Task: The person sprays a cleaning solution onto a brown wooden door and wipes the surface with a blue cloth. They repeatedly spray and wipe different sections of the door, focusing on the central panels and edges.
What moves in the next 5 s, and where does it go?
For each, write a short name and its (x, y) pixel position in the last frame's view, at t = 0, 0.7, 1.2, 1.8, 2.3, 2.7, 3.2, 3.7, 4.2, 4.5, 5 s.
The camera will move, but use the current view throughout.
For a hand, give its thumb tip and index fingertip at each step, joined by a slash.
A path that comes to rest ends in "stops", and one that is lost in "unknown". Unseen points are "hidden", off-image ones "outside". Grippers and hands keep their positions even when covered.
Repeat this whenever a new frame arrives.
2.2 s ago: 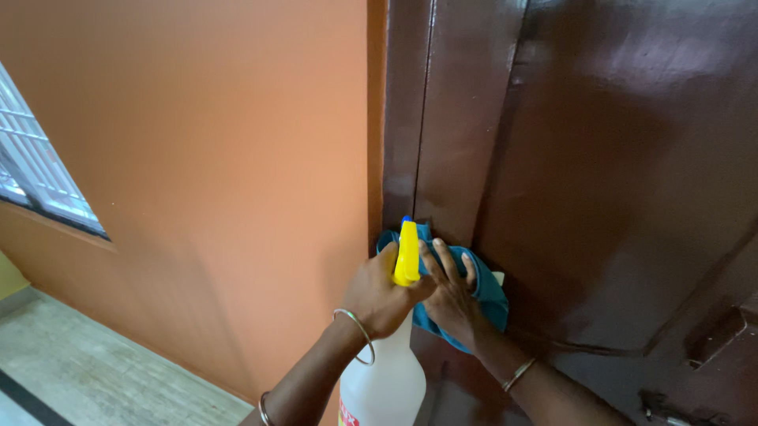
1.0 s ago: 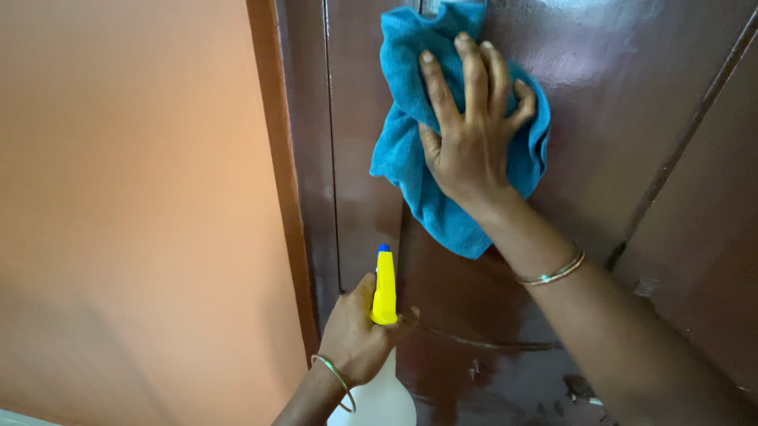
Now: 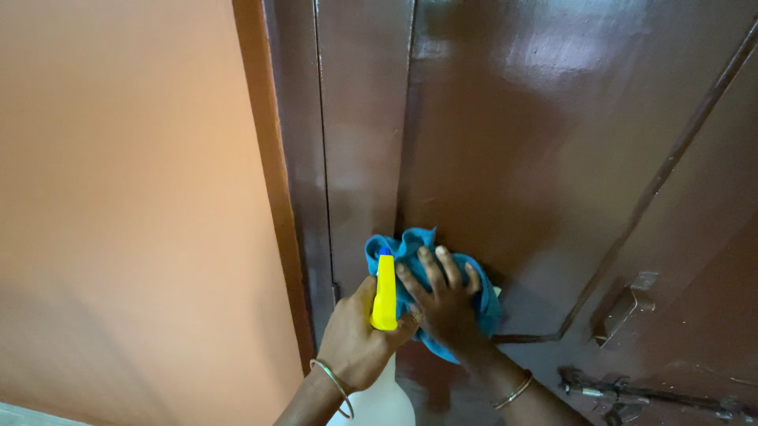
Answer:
white spray bottle with yellow nozzle: (378, 374) (378, 368) (383, 363) (388, 361) (388, 364) (387, 372) (380, 376) (380, 358) stops
blue cloth: (436, 290) (451, 332) (465, 271) (560, 177) (544, 228) (514, 291) (491, 336) (458, 336) (423, 325) (423, 329) (458, 337)
left hand: (414, 318)/(389, 306) (420, 321)/(391, 306) (423, 321)/(402, 307) (426, 322)/(399, 313) (426, 323)/(398, 315) (425, 332)/(401, 315) (413, 342)/(390, 327) (411, 349)/(386, 333) (410, 352)/(391, 324) (409, 349)/(392, 323) (414, 353)/(401, 329)
right hand: (407, 300)/(400, 268) (433, 341)/(421, 312) (443, 270)/(442, 236) (536, 159)/(575, 114) (516, 221)/(553, 187) (496, 279)/(518, 259) (471, 339)/(492, 316) (437, 348)/(441, 315) (392, 328)/(394, 304) (405, 331)/(400, 308) (456, 341)/(451, 314)

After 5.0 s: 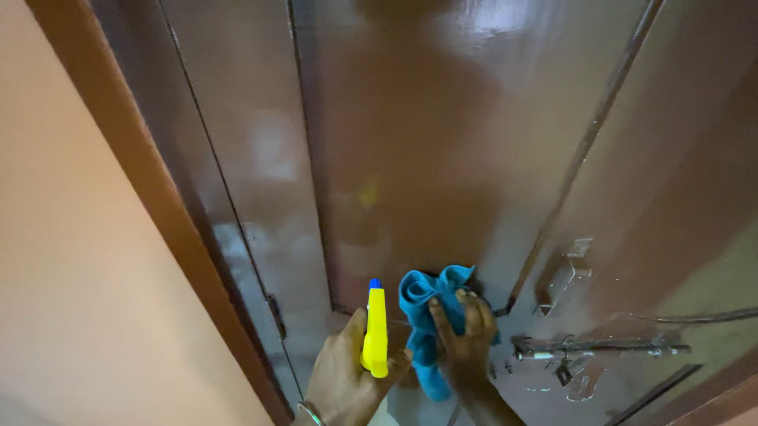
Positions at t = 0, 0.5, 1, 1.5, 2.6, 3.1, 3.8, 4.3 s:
white spray bottle with yellow nozzle: (374, 367) (378, 366) (383, 368) (381, 369) (384, 378) stops
blue cloth: (442, 323) (481, 333) (533, 325) (529, 301) (551, 198) (531, 175) (496, 230) (487, 274)
left hand: (406, 354)/(388, 330) (413, 351)/(387, 336) (416, 358)/(390, 341) (413, 359)/(388, 336) (426, 344)/(395, 329) (427, 348)/(403, 330) (422, 345)/(397, 324) (423, 345)/(396, 326)
right hand: (440, 326)/(432, 302) (483, 341)/(475, 307) (524, 323)/(577, 311) (522, 279)/(571, 255) (528, 155)/(591, 93) (533, 127)/(548, 92) (451, 202)/(492, 158) (434, 262)/(465, 221)

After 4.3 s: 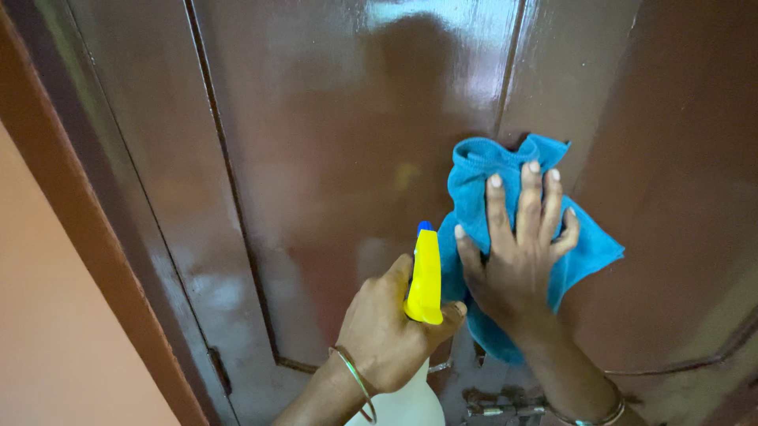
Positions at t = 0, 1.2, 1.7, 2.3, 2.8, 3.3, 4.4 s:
blue cloth: (521, 237) (561, 148) (571, 77) (575, 72) (580, 131) (549, 210) (544, 224)
right hand: (459, 230)/(494, 179) (502, 126)/(549, 45) (549, 22)/outside (566, 17)/outside (533, 97)/(615, 21) (500, 194)/(572, 137) (501, 200)/(570, 147)

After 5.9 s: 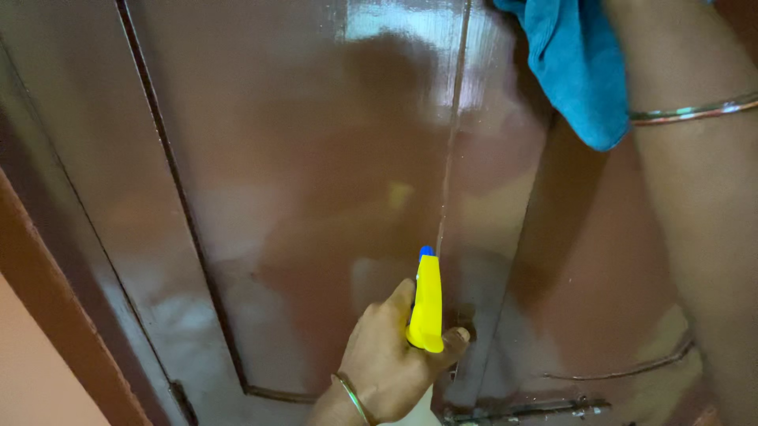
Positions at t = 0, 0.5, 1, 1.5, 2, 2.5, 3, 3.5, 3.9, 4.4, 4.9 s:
white spray bottle with yellow nozzle: (418, 373) (412, 371) (411, 372) (411, 374) (407, 367) (402, 368) (397, 370) (407, 362) (416, 361) (414, 356) (412, 366)
blue cloth: hidden hidden (561, 71) (548, 122) (522, 197) (501, 260) (488, 278) (488, 241) (491, 166) (490, 95) (488, 121)
left hand: (462, 335)/(436, 317) (454, 337)/(426, 317) (454, 339)/(426, 325) (456, 346)/(429, 325) (452, 348)/(429, 320) (443, 342)/(415, 319) (439, 341)/(423, 307) (446, 332)/(416, 298) (455, 332)/(420, 310) (451, 328)/(415, 323) (458, 317)/(416, 309)

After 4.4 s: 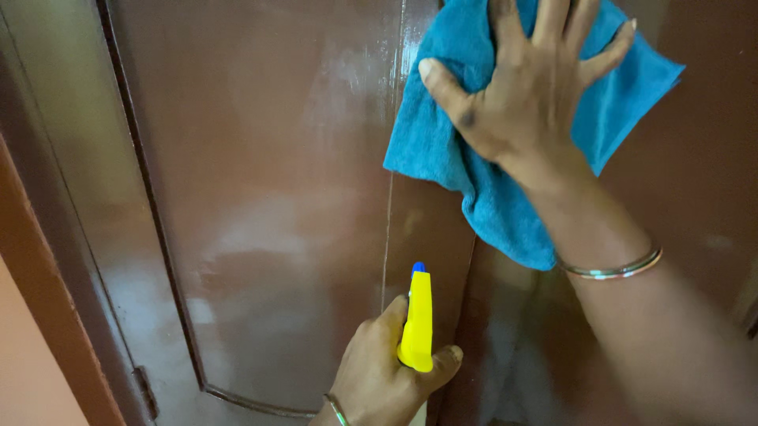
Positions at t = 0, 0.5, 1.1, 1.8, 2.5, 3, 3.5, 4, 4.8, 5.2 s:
white spray bottle with yellow nozzle: (411, 380) (406, 390) (397, 403) (394, 396) (395, 382) (396, 393) (397, 395) (389, 409) (394, 414) (391, 416)
blue cloth: (515, 106) (512, 134) (499, 202) (502, 251) (493, 189) (515, 182) (592, 178) (684, 207) outside outside
left hand: (454, 354)/(416, 344) (461, 342)/(418, 328) (469, 318)/(423, 296) (470, 304)/(433, 266) (473, 282)/(432, 253) (472, 289)/(433, 250) (477, 297)/(440, 260) (472, 308)/(432, 275) (479, 314)/(444, 298) (479, 318)/(447, 304)
right hand: (423, 68)/outside (418, 93)/(487, 9) (405, 187)/(470, 95) (430, 244)/(438, 180) (443, 138)/(460, 113) (479, 117)/(503, 125) (596, 113)/(611, 124) (701, 148)/outside outside outside

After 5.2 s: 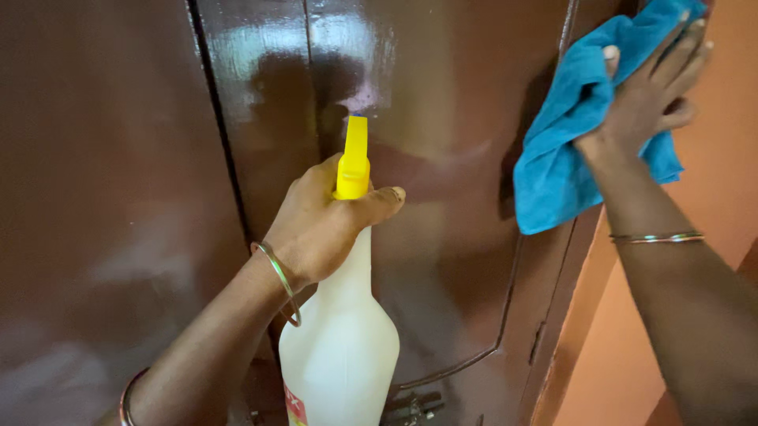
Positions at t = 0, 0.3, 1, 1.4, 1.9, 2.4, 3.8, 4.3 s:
white spray bottle with yellow nozzle: (343, 302) (345, 306) (349, 335) (347, 357) (341, 359) (336, 339) (334, 318) (328, 318)
blue cloth: (596, 124) (561, 126) (520, 146) (487, 169) (450, 172) (420, 180) (408, 282) (394, 291)
left hand: (397, 197)/(372, 202) (398, 202)/(371, 208) (400, 236)/(379, 234) (400, 265)/(370, 263) (391, 276)/(362, 273) (378, 266)/(358, 259) (365, 266)/(338, 262) (354, 271)/(330, 259)
right hand: (607, 57)/(685, 21) (556, 61)/(636, 30) (502, 91)/(580, 48) (461, 126)/(533, 77) (397, 151)/(464, 101) (370, 175)/(418, 119) (359, 294)/(388, 252) (348, 298)/(365, 259)

